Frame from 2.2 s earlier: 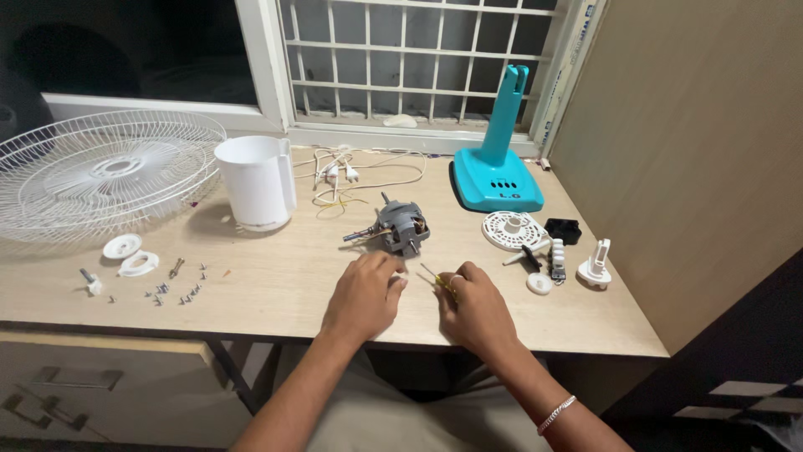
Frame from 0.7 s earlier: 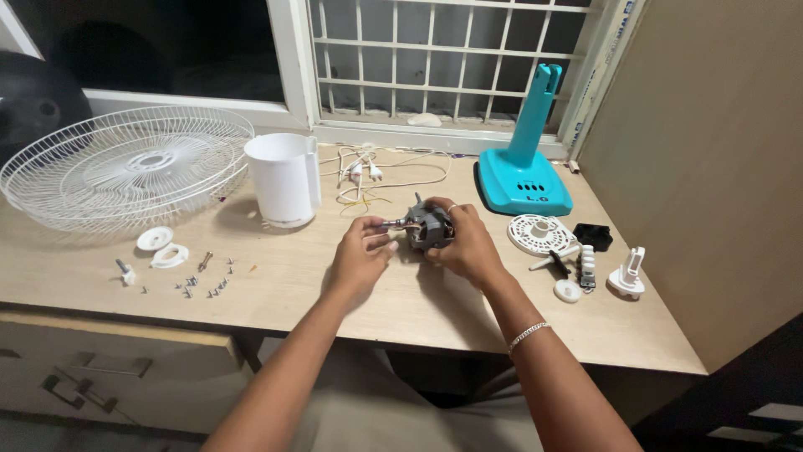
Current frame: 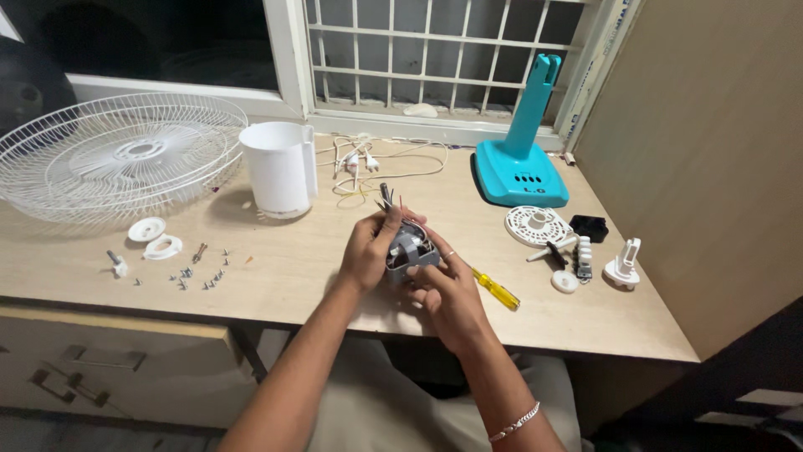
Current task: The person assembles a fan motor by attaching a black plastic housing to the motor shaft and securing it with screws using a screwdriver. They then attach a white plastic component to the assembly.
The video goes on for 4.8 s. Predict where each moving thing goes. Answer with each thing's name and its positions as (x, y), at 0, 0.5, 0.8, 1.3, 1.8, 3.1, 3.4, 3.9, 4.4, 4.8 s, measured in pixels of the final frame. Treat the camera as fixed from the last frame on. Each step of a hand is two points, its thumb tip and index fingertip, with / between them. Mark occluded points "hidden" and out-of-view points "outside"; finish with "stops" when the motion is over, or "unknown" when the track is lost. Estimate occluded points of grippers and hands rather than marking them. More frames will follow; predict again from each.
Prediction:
left hand: (394, 208)/(419, 224) (370, 206)/(401, 222) (374, 210)/(404, 226) (374, 210)/(404, 227) (372, 209)/(400, 226) (399, 235)/(378, 215) (424, 281)/(374, 231) (416, 276)/(391, 224) (415, 281)/(387, 228) (417, 283)/(384, 228)
right hand: (418, 271)/(420, 229) (428, 266)/(433, 243) (405, 288)/(427, 273) (407, 288)/(419, 283) (412, 284)/(423, 278) (430, 274)/(426, 275) (430, 274)/(427, 275) (427, 268)/(425, 237) (432, 255)/(435, 233) (541, 259)/(558, 242)

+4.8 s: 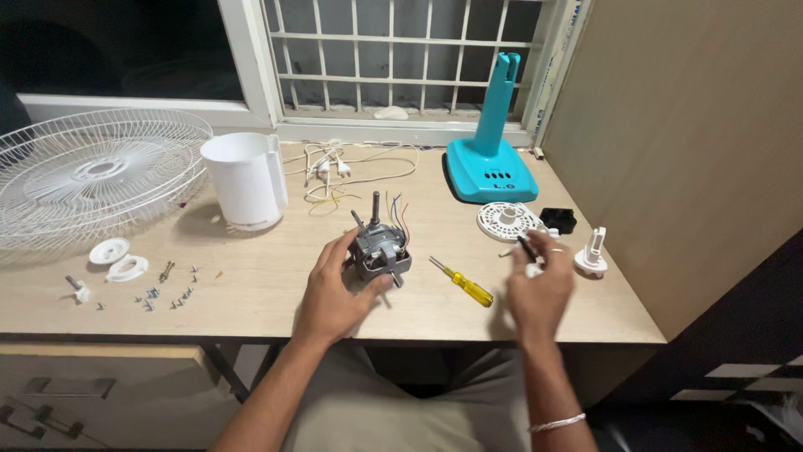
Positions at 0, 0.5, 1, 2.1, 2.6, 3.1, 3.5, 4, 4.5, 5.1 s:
black plastic gear housing: (558, 220) (558, 220) (558, 220) (471, 235) (464, 249) (466, 248) (451, 242) (422, 256) (429, 247) (440, 240)
left hand: (391, 283)/(355, 230) (388, 277)/(355, 230) (385, 285)/(356, 229) (389, 285)/(350, 233) (378, 268)/(350, 233) (373, 259)/(351, 231) (367, 258)/(352, 231) (374, 258)/(352, 237) (372, 258)/(349, 239) (357, 250)/(350, 233)
right hand: (512, 251)/(527, 233) (579, 249)/(584, 228) (575, 221)/(553, 195) (467, 254)/(474, 220) (462, 259)/(470, 225) (462, 265)/(469, 229) (446, 263)/(454, 223) (417, 278)/(427, 239) (424, 266)/(436, 234) (436, 257)/(449, 226)

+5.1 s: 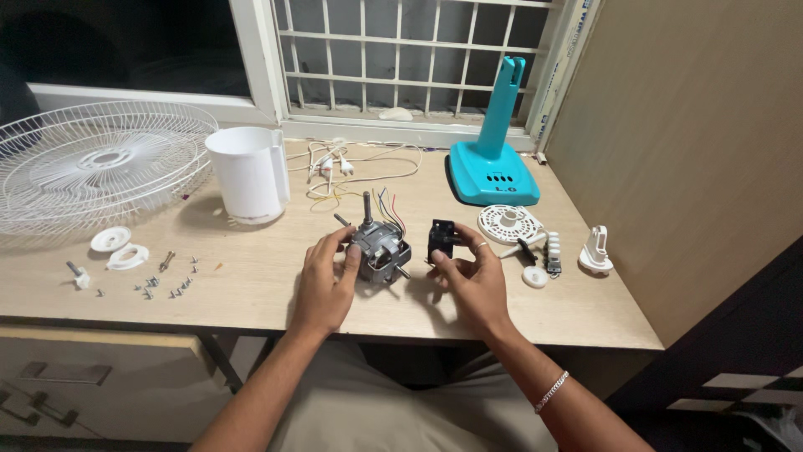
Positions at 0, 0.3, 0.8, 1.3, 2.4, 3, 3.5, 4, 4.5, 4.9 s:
black plastic gear housing: (440, 240) (440, 240) (447, 238) (422, 261) (403, 270) (404, 284) (421, 264) (424, 260) (430, 255) (429, 254)
left hand: (357, 247)/(351, 231) (362, 250)/(351, 236) (396, 279)/(352, 235) (386, 265)/(353, 233) (381, 261)/(353, 231) (392, 285)/(355, 227) (365, 275)/(360, 231) (373, 271)/(364, 234) (380, 237)/(377, 235) (381, 235)/(373, 227)
right hand: (436, 257)/(450, 227) (432, 259)/(448, 233) (437, 257)/(455, 232) (422, 280)/(430, 246) (420, 288)/(405, 260) (434, 302)/(400, 270) (418, 280)/(413, 251) (430, 267)/(417, 248) (435, 259)/(422, 243) (434, 257)/(421, 241)

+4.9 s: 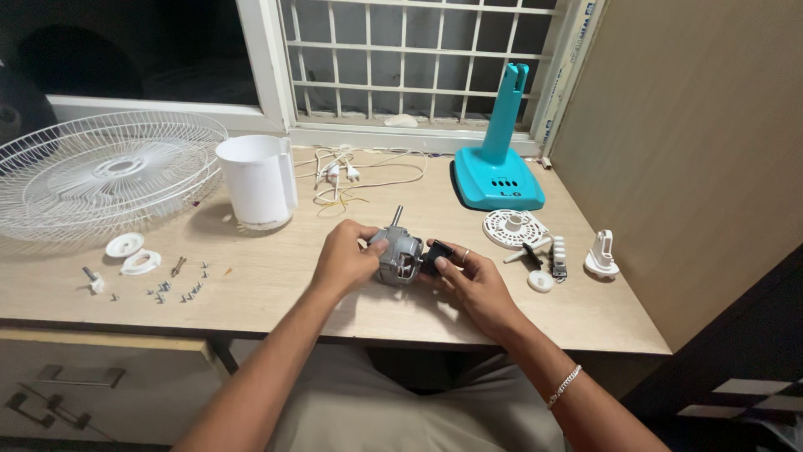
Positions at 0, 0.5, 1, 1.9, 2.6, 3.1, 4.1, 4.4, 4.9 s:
black plastic gear housing: (434, 259) (430, 257) (424, 258) (417, 260) (425, 254) (424, 261) (423, 259) (426, 257) (448, 249)
left hand: (386, 240)/(379, 233) (382, 264)/(371, 237) (379, 270)/(367, 245) (376, 264)/(366, 250) (375, 264)/(366, 250) (374, 262)/(366, 249) (370, 259)/(362, 248) stops
right hand: (439, 262)/(426, 246) (435, 271)/(433, 238) (428, 279)/(431, 245) (433, 276)/(431, 247) (427, 270)/(434, 259) (437, 263)/(434, 257) (424, 284)/(434, 250) (427, 280)/(436, 248) (450, 269)/(456, 233)

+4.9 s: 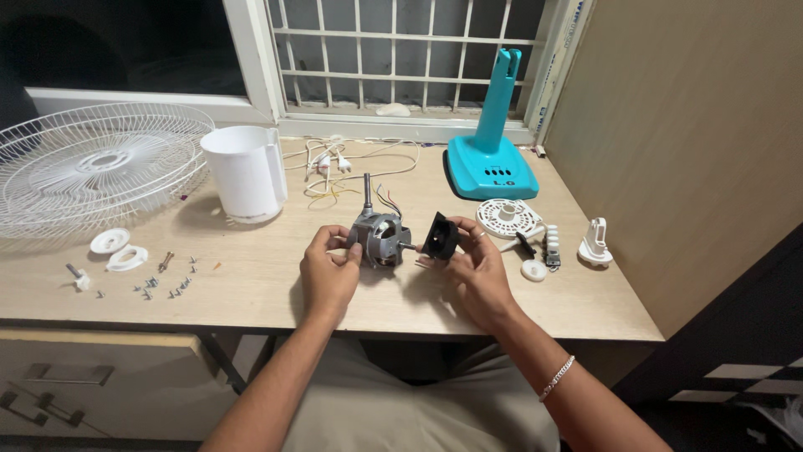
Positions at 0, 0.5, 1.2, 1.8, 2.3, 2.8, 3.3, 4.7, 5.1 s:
black plastic gear housing: (439, 237) (442, 243) (431, 248) (414, 251) (407, 250) stops
right hand: (442, 258)/(447, 221) (434, 260)/(439, 226) (419, 268)/(427, 232) (417, 273)/(423, 234) (415, 267)/(418, 237) (413, 273)/(417, 244) (412, 280)/(416, 240) (409, 279)/(410, 248) (410, 276)/(429, 228)

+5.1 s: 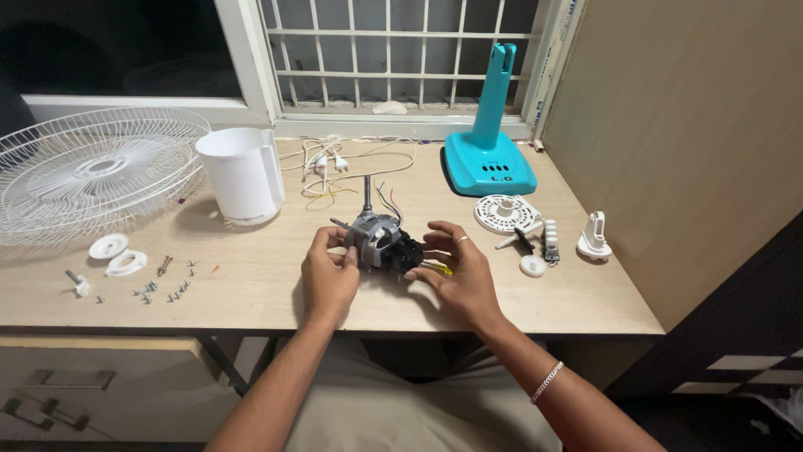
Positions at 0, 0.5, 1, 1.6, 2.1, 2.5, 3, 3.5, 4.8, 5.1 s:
grey metal fan motor: (373, 239) (373, 239) (372, 240) (375, 241) (372, 240) (373, 240) (375, 238) (373, 236) (357, 237) (356, 239)
black plastic gear housing: (404, 254) (403, 252) (401, 252) (399, 256) (396, 255) (395, 254) (394, 254) (380, 261) stops
left hand: (353, 251)/(348, 239) (400, 262)/(352, 224) (409, 267)/(353, 220) (417, 273)/(353, 215) (411, 266)/(345, 218) (409, 267)/(348, 217) (410, 267)/(350, 216) (399, 276)/(341, 216) (391, 275)/(329, 217) (388, 276)/(327, 220)
right hand: (410, 275)/(428, 226) (409, 272)/(420, 248) (413, 271)/(420, 247) (411, 273)/(420, 255) (417, 267)/(417, 251) (423, 256)/(424, 248) (417, 265)/(418, 250) (387, 261)/(385, 250) (183, 293)/(180, 290) (180, 295)/(177, 289)

